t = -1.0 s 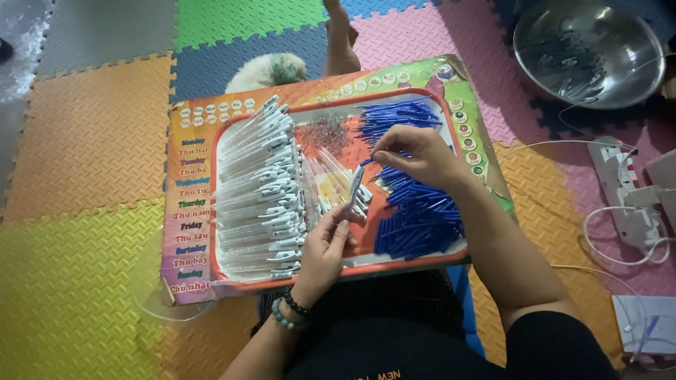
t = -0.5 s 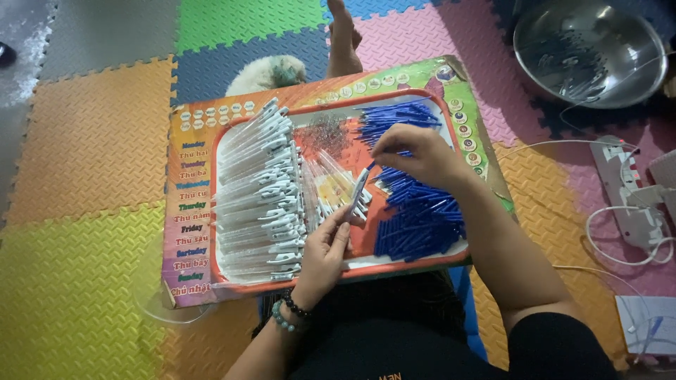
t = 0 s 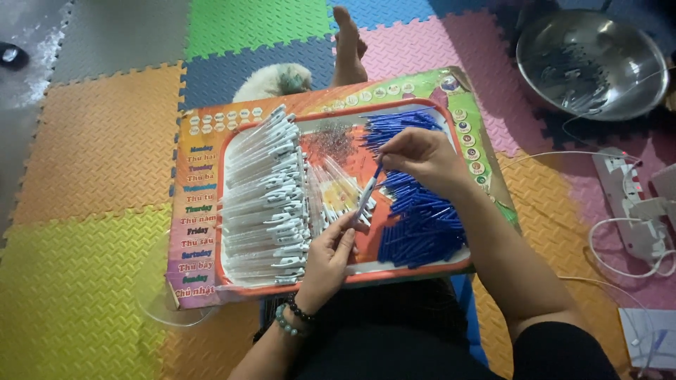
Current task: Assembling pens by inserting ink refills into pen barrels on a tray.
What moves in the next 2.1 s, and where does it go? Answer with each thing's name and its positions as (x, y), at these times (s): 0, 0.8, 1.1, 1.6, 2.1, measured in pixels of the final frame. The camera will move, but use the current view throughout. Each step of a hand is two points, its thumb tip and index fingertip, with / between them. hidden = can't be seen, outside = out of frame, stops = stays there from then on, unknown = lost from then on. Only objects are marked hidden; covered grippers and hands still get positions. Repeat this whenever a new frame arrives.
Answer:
blue ink refill: (371, 184) (360, 200) (362, 201) (362, 202) hidden
left hand: (351, 231)/(358, 211) (347, 230)/(351, 210) (343, 230)/(353, 212) (350, 232)/(353, 210) (250, 244)/(239, 209)
right hand: (384, 161)/(382, 150) (374, 173)/(373, 173) (378, 175)/(374, 176) (374, 176)/(377, 180) (387, 158)/(386, 154)

